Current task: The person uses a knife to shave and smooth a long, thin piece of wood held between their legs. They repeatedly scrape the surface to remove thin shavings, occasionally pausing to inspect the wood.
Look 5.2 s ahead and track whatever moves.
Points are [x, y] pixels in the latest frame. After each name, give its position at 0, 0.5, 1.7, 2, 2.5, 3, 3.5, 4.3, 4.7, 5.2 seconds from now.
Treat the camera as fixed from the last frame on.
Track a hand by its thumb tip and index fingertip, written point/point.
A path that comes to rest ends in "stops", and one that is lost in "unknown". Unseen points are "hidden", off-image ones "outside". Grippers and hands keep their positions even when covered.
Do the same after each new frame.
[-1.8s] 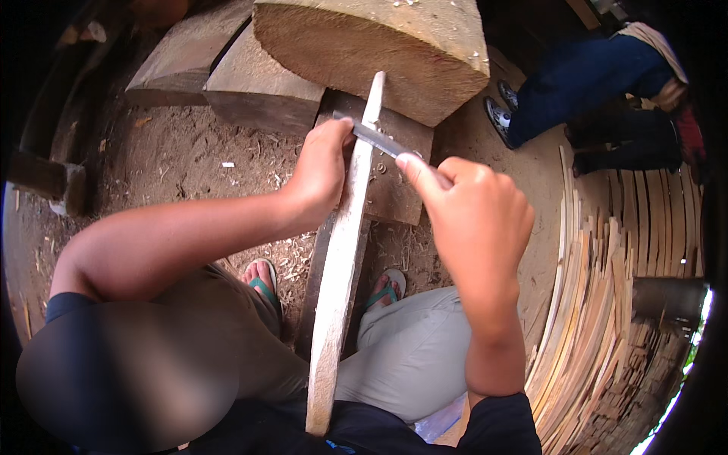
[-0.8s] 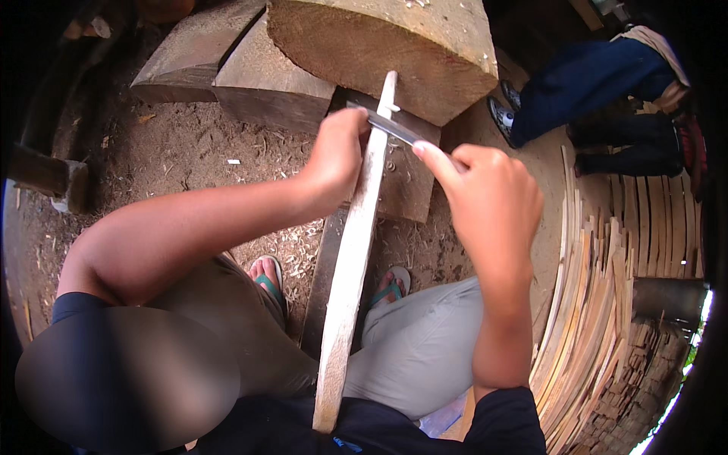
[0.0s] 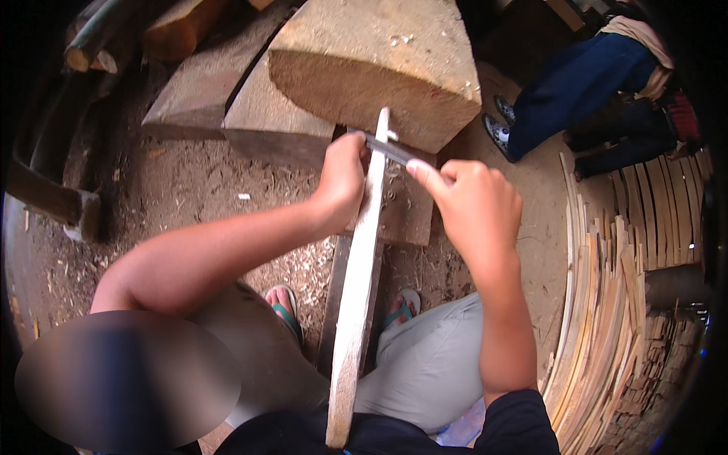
metal-bladed carving knife: [399, 155] [395, 139] [386, 147] [388, 146] [402, 139] [419, 128] [410, 130] [426, 131] [422, 138] [426, 138]
left hand: [360, 130]/[376, 144] [352, 121]/[364, 137] [377, 210]/[367, 191] [372, 201]/[369, 191] [360, 191]/[363, 179] [322, 140]/[332, 137] [335, 69]/[336, 60] [248, 56]/[230, 26] [338, 139]/[337, 159] [386, 160]/[377, 176]
right hand: [418, 157]/[454, 189] [410, 150]/[440, 177] [401, 164]/[421, 179] [406, 165]/[427, 186] [421, 155]/[434, 183] [432, 162]/[437, 165] [438, 174]/[433, 159] [433, 159]/[433, 151] [444, 158]/[447, 163] [449, 160]/[449, 161]

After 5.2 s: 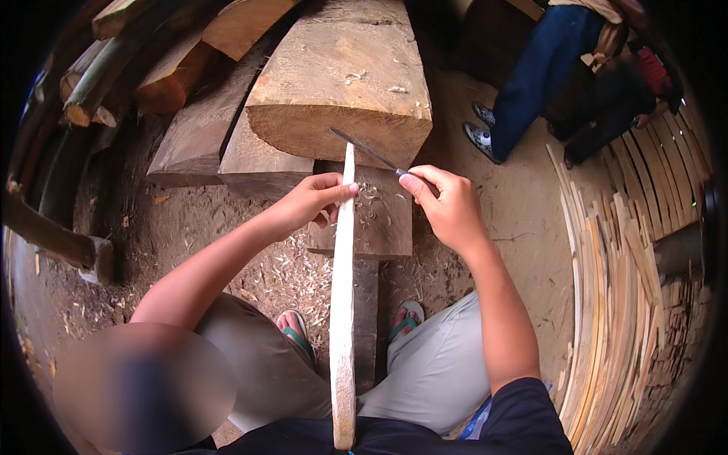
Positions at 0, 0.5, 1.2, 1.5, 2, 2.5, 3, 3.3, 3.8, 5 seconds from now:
metal-bladed carving knife: [384, 162] [373, 180] [358, 222] [354, 217] [353, 223] [357, 217] [357, 206] [358, 204] [357, 178] [386, 163]
left hand: [356, 187]/[352, 202] [329, 255]/[323, 250] [319, 208]/[313, 234] [314, 204]/[306, 231] [316, 206]/[305, 232] [319, 198]/[309, 222] [322, 186]/[315, 210] [321, 179]/[318, 202] [326, 161]/[323, 184] [350, 216]/[348, 227]
right hand: [406, 177]/[410, 177] [395, 197]/[403, 197] [379, 230]/[388, 245] [378, 226]/[390, 243] [377, 226]/[393, 246] [378, 220]/[394, 241] [378, 213]/[391, 234] [376, 209]/[392, 231] [373, 188]/[391, 211] [402, 174]/[416, 195]

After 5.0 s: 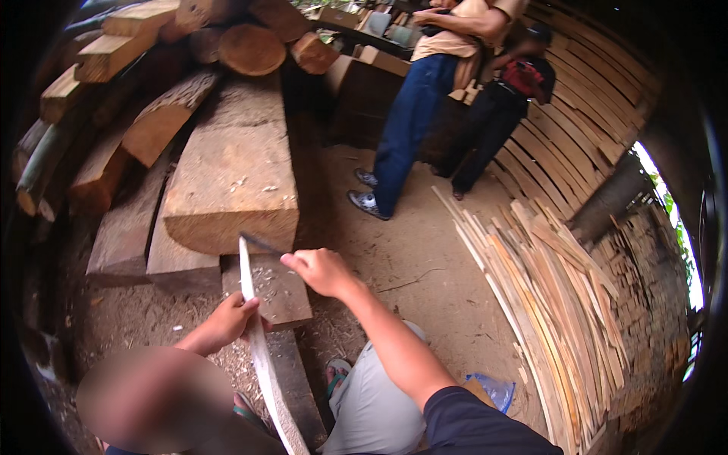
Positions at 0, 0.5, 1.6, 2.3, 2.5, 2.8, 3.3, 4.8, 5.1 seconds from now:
metal-bladed carving knife: [273, 251] [275, 259] [307, 234] [302, 238] [296, 249] [273, 266] [261, 304] [257, 321] [256, 320]
long thin tapered wooden stick: [258, 345] [279, 359] [285, 370] [261, 359] [263, 355] [257, 346] stops
left hand: [255, 298]/[256, 307] [278, 310]/[277, 308] [295, 352]/[272, 327] [274, 360]/[251, 335] [275, 363]/[254, 340] [240, 333]/[233, 320] [226, 298]/[239, 316] [224, 317]/[230, 338] [223, 316]/[230, 336]
right hand: [286, 257]/[302, 271] [288, 265]/[306, 280] [309, 250]/[317, 274] [307, 250]/[313, 279] [301, 255]/[308, 284] [289, 274]/[298, 297] [276, 306]/[302, 314] [280, 325]/[302, 332] [279, 325]/[302, 332]

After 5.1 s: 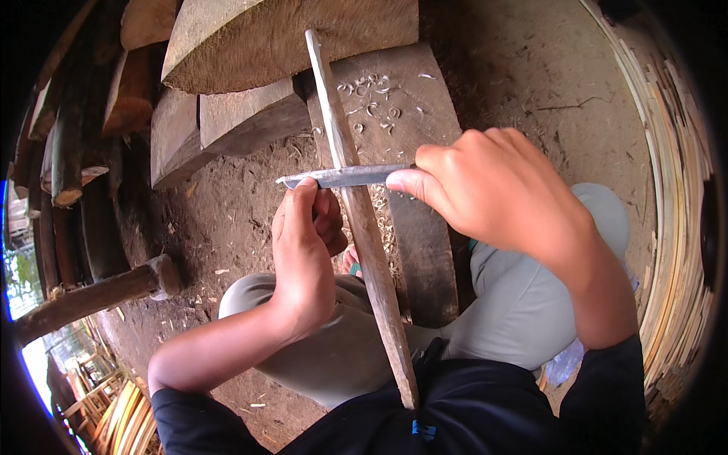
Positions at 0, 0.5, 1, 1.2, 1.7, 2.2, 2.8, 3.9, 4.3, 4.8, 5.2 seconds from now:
metal-bladed carving knife: [363, 175] [373, 176] [368, 167] [369, 171] [359, 147] [371, 133] [367, 128] [356, 110] [353, 105] [351, 102] [347, 97]
left hand: [302, 180]/[318, 212] [308, 181]/[328, 207] [305, 168]/[321, 203] [308, 172]/[321, 205] [301, 146]/[317, 179] [323, 132]/[347, 149] [314, 130]/[348, 153] [307, 111]/[334, 133] [311, 101]/[326, 129] [305, 96]/[321, 125] [303, 94]/[320, 120]
right hand: [408, 182]/[451, 186] [416, 183]/[466, 187] [406, 171]/[454, 182] [410, 169]/[453, 181] [395, 150]/[444, 167] [406, 140]/[459, 158] [400, 133]/[457, 153] [384, 115]/[444, 137] [381, 108]/[440, 131] [377, 102]/[435, 124] [373, 100]/[435, 121]

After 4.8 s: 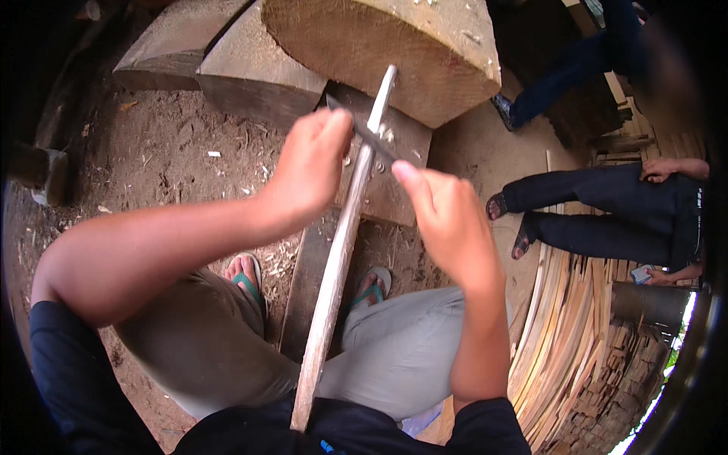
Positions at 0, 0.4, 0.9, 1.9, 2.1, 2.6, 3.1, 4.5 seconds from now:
metal-bladed carving knife: [379, 144] [375, 138] [353, 244] [357, 265] [357, 261] [358, 251] [359, 237] [363, 227]
left hand: [350, 113]/[339, 143] [343, 107]/[337, 138] [308, 221]/[299, 262] [310, 244]/[316, 269] [312, 250]/[318, 277] [306, 230]/[314, 265] [314, 213]/[319, 254] [314, 197]/[319, 237]
right hand: [402, 160]/[417, 199] [398, 156]/[417, 196] [379, 258]/[411, 277] [382, 281]/[420, 297] [381, 279]/[418, 294] [382, 270]/[415, 286] [382, 261]/[417, 284] [390, 244]/[421, 269]

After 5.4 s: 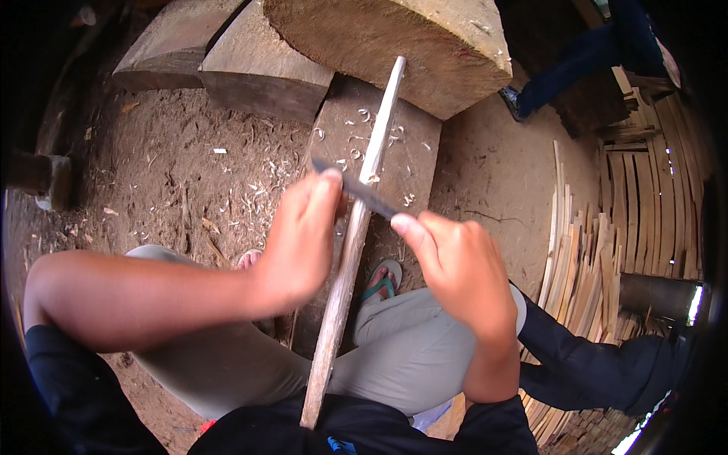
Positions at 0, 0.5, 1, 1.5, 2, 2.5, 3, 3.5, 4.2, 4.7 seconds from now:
metal-bladed carving knife: [377, 204] [379, 207] [379, 185] [380, 163] [380, 171] [379, 186] [373, 170] [371, 164] [373, 171] [374, 148]
left hand: [337, 174]/[337, 211] [332, 176]/[338, 216] [342, 152]/[342, 186] [343, 129]/[345, 164] [340, 139]/[343, 179] [342, 143]/[341, 175] [333, 134]/[333, 170] [330, 125]/[327, 161] [331, 133]/[319, 165] [335, 106]/[324, 142]
right hand: [401, 221]/[428, 251] [406, 218]/[430, 247] [403, 207]/[424, 239] [405, 186]/[426, 219] [405, 193]/[423, 226] [404, 209]/[421, 237] [403, 190]/[415, 226] [400, 192]/[412, 223] [405, 196]/[415, 231] [398, 176]/[406, 217]

